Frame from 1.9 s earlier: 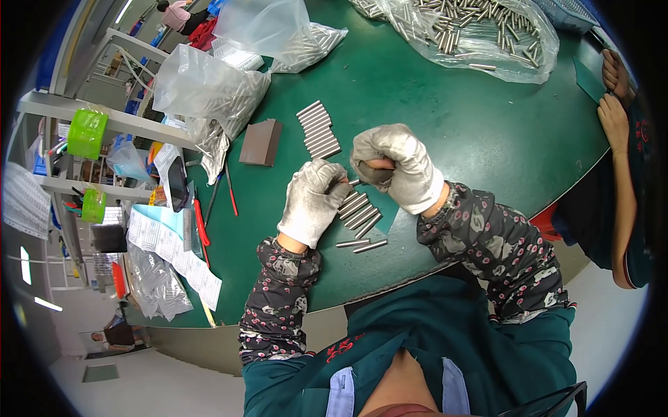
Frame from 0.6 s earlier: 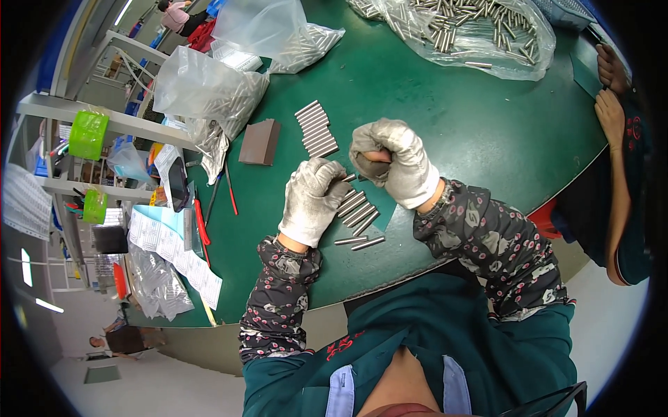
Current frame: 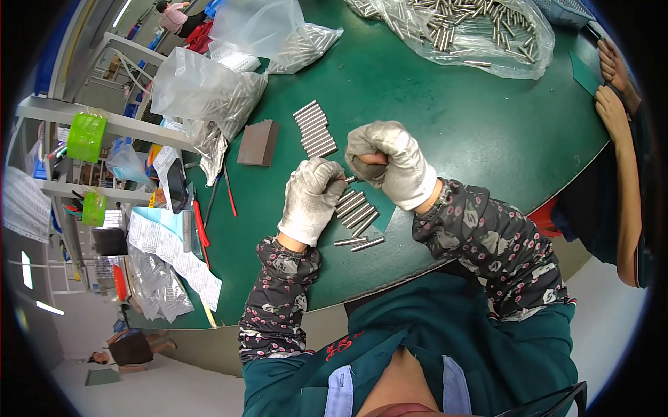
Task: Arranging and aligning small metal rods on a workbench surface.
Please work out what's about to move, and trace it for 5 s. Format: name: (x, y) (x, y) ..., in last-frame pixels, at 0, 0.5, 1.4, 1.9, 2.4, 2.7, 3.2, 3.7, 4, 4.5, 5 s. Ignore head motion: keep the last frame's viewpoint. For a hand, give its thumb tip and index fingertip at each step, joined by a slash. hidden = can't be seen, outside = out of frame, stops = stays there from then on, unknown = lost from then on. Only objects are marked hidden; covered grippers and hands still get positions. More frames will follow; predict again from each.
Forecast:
small dark deburring blade: (362, 177) (361, 176) (362, 174) (358, 175) (357, 165) (356, 167) (359, 169) (356, 169) (354, 168) (351, 168) (363, 164)
small metal rod: (325, 152) (325, 152) (324, 153) (344, 182) (339, 176) (343, 172) (345, 174) (342, 173) (341, 173) (339, 173) (349, 171)
left hand: (342, 185)/(339, 175) (343, 186)/(341, 176) (334, 169)/(326, 159) (342, 182)/(339, 174) (340, 179)/(337, 169) (339, 176)/(336, 169) (336, 180)/(334, 172) (334, 178)/(330, 169) (335, 178)/(330, 170) (346, 170)/(341, 168) (359, 164)/(350, 158)
right hand: (370, 133)/(370, 163) (369, 132)/(376, 164) (374, 114)/(383, 157) (363, 128)/(378, 162) (378, 106)/(388, 149) (370, 111)/(383, 152) (349, 124)/(368, 160) (350, 130)/(359, 162) (340, 149)/(336, 159) (384, 96)/(391, 140) (396, 89)/(403, 128)

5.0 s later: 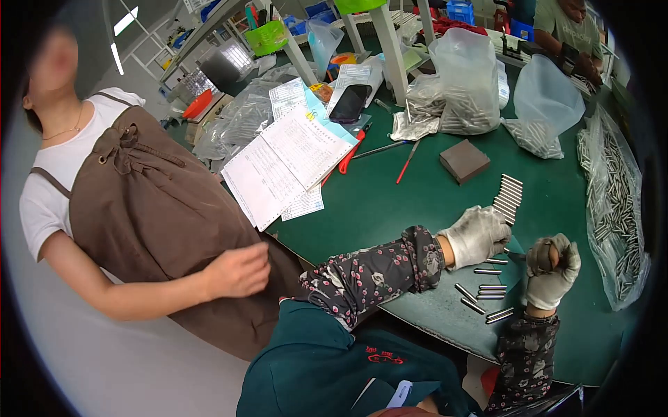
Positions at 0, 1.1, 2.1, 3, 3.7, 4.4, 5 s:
small dark deburring blade: (518, 256) (524, 256) (526, 257) stops
small metal rod: (504, 250) (503, 248) (502, 249) (492, 258) (479, 267) stops
small metal rod: (500, 217) (500, 217) (500, 217) (500, 217) (503, 225) (499, 247) (493, 260)
left hand: (502, 250)/(501, 240) (489, 244)/(495, 239) (489, 245)/(494, 240) (481, 240)/(484, 234) (485, 230)/(495, 220) (485, 244)/(493, 237) (486, 226)/(493, 217)
right hand: (576, 241)/(555, 263) (565, 243)/(545, 267) (562, 242)/(541, 268) (568, 231)/(544, 256) (570, 230)/(545, 258) (565, 238)/(543, 263) (563, 238)/(541, 263)

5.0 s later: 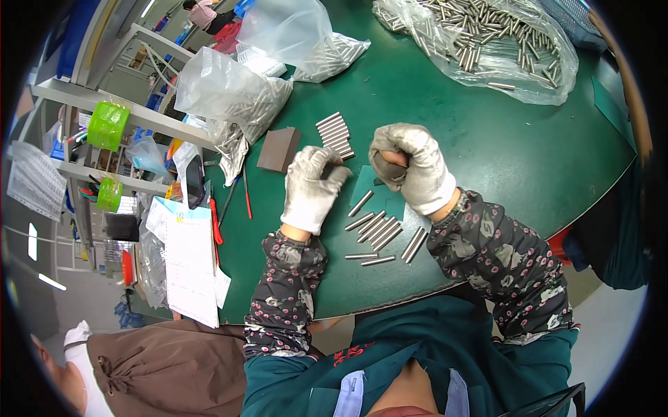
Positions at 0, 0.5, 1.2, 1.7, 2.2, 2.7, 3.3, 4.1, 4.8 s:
small metal rod: (343, 157) (359, 187) (360, 186) (360, 183) (358, 205) stops
small metal rod: (340, 152) (340, 152) (340, 152) (340, 152) (339, 152) (359, 185) (360, 184) (356, 201) (356, 201)
small metal rod: (338, 147) (338, 147) (338, 147) (338, 147) (338, 147) (338, 147) (338, 147) (341, 151) (358, 185)
left hand: (344, 176)/(340, 165) (352, 191)/(350, 180) (351, 191)/(350, 180) (354, 188)/(351, 179) (336, 167)/(332, 155) (352, 189)/(349, 179) (351, 188)/(350, 179) (334, 160)/(331, 150) (346, 190)/(345, 179)
right hand: (393, 126)/(402, 168) (393, 126)/(403, 165) (390, 134)/(401, 172) (379, 120)/(389, 158) (396, 115)/(402, 161) (396, 116)/(403, 159) (391, 126)/(400, 167) (389, 120)/(397, 165) unknown

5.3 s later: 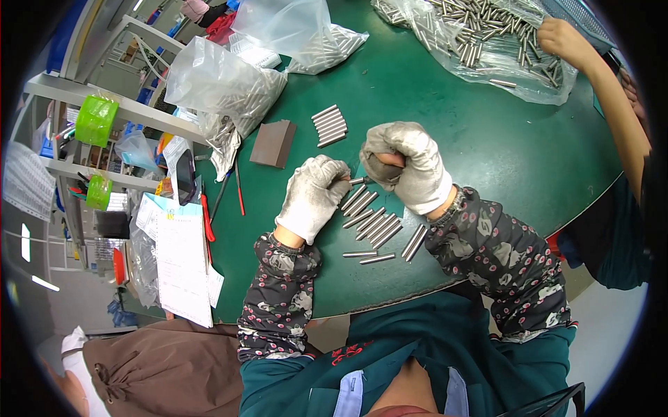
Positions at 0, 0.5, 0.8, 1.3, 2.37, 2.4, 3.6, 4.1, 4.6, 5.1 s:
right hand: (387, 128)/(402, 166) (361, 121)/(382, 161) (378, 107)/(390, 147) (395, 111)/(403, 155) (391, 114)/(398, 157) (391, 114)/(398, 157) (362, 134)/(383, 166) (401, 105)/(405, 149) (397, 104)/(396, 145) (399, 101)/(402, 146)

